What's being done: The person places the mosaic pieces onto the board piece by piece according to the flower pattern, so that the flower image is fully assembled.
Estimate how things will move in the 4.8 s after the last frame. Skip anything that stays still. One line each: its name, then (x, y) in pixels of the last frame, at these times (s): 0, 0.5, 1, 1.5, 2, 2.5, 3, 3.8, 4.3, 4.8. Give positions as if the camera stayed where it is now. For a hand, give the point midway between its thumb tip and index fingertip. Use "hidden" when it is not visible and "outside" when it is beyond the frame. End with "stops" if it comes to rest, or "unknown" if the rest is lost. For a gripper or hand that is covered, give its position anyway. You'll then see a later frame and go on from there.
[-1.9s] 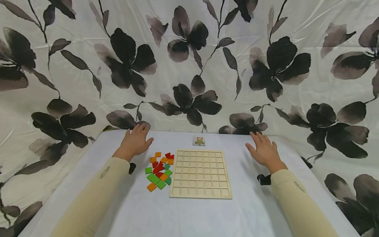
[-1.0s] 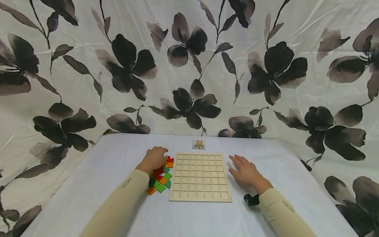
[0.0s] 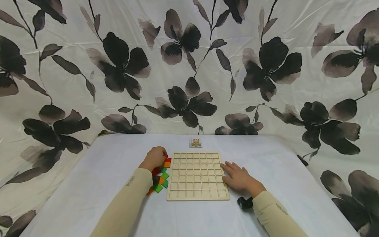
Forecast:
red quarter-circle tile: (166, 157) (182, 154) (198, 157) (189, 159) stops
red quarter-circle tile: (169, 160) (169, 160) (169, 160) (169, 160) (169, 160) (169, 160) (169, 159) (205, 160) stops
left hand: (161, 157) (179, 151) (193, 155) (184, 159) (185, 160) (164, 157) (165, 157) (200, 157) (199, 159) (183, 157)

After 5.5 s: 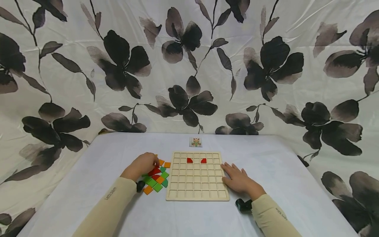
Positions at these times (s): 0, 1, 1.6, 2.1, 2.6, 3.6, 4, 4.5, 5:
red triangle tile: (156, 167) (155, 166) (156, 162) (188, 161) (197, 160) stops
left hand: (153, 165) (150, 165) (153, 161) (186, 157) (192, 160) (191, 159) (162, 156) (156, 163) (158, 159)

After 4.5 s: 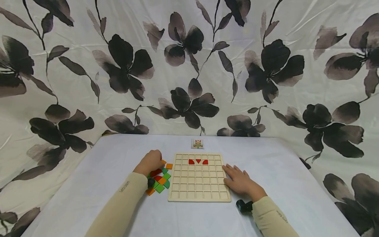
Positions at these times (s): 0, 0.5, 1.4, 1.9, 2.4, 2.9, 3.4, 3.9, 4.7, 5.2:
orange square tile: (163, 163) (164, 159) (198, 167) stops
orange square tile: (169, 166) (169, 166) (169, 166) (169, 166) (169, 166) (169, 166) (169, 165) (187, 164) (192, 167) (191, 167)
left hand: (158, 164) (160, 161) (193, 165) (194, 169) (182, 160) (165, 165) (165, 166) (183, 164) (188, 168) (174, 162)

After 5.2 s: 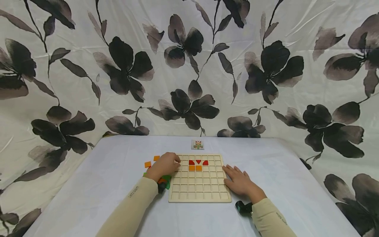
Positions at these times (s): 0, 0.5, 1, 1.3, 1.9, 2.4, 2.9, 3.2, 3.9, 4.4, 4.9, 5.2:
orange square tile: (147, 165) (148, 164) (148, 164) (154, 160) (184, 162) (200, 165) (207, 168) stops
left hand: (175, 163) (146, 162) (144, 165) (152, 161) (180, 162) (195, 164) (201, 167) (200, 169) (194, 165) (198, 172) (166, 166) (155, 162)

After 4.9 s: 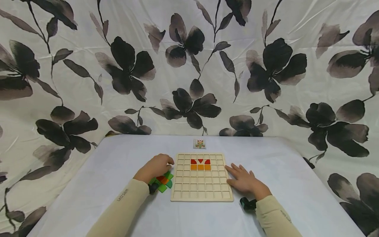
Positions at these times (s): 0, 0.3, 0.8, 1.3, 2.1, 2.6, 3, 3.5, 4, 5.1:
orange square tile: (159, 157) (159, 157) (160, 158) (185, 166) (202, 173) stops
teal quarter-circle tile: (166, 172) (166, 172) (166, 172) (166, 172) (166, 172) (166, 172) (166, 172) (166, 172) (165, 172) (194, 173)
left hand: (169, 165) (157, 161) (156, 160) (182, 166) (197, 171) (195, 175) (177, 167) (161, 171) (160, 169) (189, 170)

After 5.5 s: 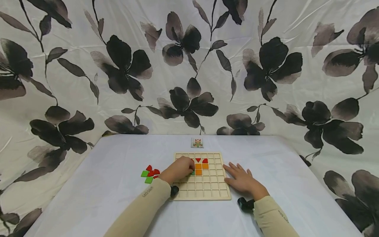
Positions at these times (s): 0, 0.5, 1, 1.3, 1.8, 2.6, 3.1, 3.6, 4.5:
teal quarter-circle tile: (167, 184) (167, 184) (167, 184) (167, 184) (166, 186) (170, 177) (198, 170) (207, 173) (208, 172)
left hand: (188, 171) (186, 170) (165, 173) (163, 182) (161, 186) (168, 175) (194, 167) (203, 170) (205, 170)

